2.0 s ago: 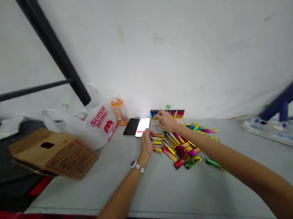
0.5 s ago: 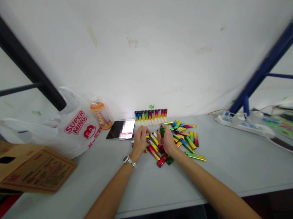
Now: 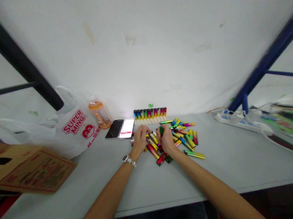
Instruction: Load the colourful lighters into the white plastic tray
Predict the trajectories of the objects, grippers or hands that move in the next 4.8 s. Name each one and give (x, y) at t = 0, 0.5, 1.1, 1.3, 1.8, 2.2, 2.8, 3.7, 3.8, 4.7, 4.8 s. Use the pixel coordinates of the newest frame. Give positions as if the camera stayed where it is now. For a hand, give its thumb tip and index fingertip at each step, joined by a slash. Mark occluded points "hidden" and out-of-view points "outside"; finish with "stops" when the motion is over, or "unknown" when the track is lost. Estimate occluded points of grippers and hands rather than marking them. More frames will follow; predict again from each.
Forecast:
green and gold lighter: hidden (161, 131) (159, 130) (158, 127) (161, 121) (157, 117) (155, 114) stops
green and gold lighter: (166, 122) (166, 122) (166, 122) (166, 122) (166, 122) (166, 122) (166, 122) (166, 122) (166, 122) (156, 123) (158, 126)

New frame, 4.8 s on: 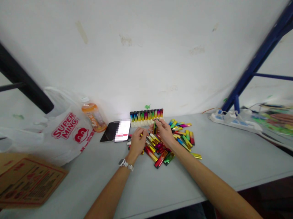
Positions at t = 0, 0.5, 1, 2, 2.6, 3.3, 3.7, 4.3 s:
green and gold lighter: (155, 128) (159, 131) (159, 131) (158, 131) (157, 120) (156, 115) stops
right hand: (156, 121)/(154, 121) (153, 129)/(157, 138) (154, 130)/(158, 137) (154, 131)/(157, 137) (153, 122)/(154, 121) (157, 112)/(155, 112) (156, 113)/(154, 113) (174, 122)/(168, 119)

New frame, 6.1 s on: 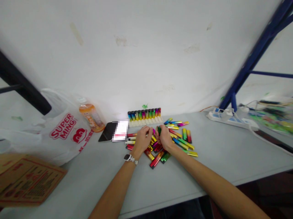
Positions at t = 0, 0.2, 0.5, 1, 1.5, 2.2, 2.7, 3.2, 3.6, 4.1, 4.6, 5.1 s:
green and gold lighter: (159, 130) (159, 131) (160, 130) (160, 130) (159, 128) (158, 113) stops
orange and gold lighter: hidden hidden hidden hidden hidden hidden hidden hidden (171, 125) (170, 125) (166, 121) (161, 124)
right hand: (159, 125)/(158, 135) (158, 125)/(157, 135) (162, 121)/(159, 134) (160, 126)/(158, 134) (160, 121)/(155, 131) (158, 111)/(157, 110) (158, 111)/(156, 111) (161, 116)/(156, 110) (171, 128)/(168, 126) (170, 129)/(169, 128) (162, 121)/(162, 121) (162, 115)/(157, 125)

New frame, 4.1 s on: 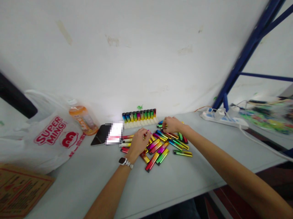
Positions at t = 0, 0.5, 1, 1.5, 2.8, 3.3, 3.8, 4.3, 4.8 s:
orange and gold lighter: (165, 126) (160, 122) (155, 126) hidden (156, 130) (156, 130) (154, 125) (158, 115) (155, 114)
right hand: (165, 131)/(164, 129) (157, 122)/(157, 122) (156, 117)/(151, 127) unknown

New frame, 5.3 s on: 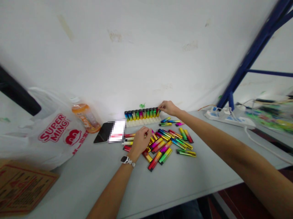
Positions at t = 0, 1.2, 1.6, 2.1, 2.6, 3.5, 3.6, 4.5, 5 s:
blue and gold lighter: (165, 120) (165, 120) (165, 120) (164, 119) (155, 120) (157, 132) stops
left hand: (151, 129)/(150, 137) (151, 129)/(150, 137) (152, 129)/(151, 137) (152, 130)/(151, 137) (147, 127)/(148, 133) stops
right hand: (160, 109)/(158, 109) (163, 113)/(157, 106) (168, 120)/(163, 118) (166, 122)/(163, 119) (154, 120)/(153, 119) (153, 129)/(155, 135) stops

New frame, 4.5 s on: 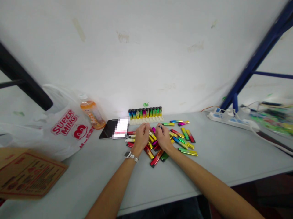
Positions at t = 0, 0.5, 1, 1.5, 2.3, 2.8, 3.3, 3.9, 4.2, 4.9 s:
blue and gold lighter: (161, 129) (161, 128) (153, 125) (139, 117) (135, 115) stops
magenta and gold lighter: (154, 130) (154, 130) (154, 130) (154, 130) (154, 130) (154, 130) (153, 130) (152, 129) (152, 124) (160, 127)
left hand: (149, 124)/(151, 132) (149, 124)/(151, 132) (149, 127)/(147, 135) (139, 133)/(138, 141) (139, 134)/(138, 141) (139, 134)/(138, 141) (140, 134)/(138, 141) (144, 128)/(143, 135) (143, 123)/(144, 130) (147, 129)/(145, 136)
right hand: (157, 127)/(158, 133) (156, 126)/(158, 133) (151, 125)/(153, 126) (138, 115)/(138, 114) (134, 113)/(132, 112) (135, 113)/(134, 113) (142, 120)/(140, 111) (153, 131)/(157, 131) (150, 123)/(151, 125) (155, 125)/(158, 131)

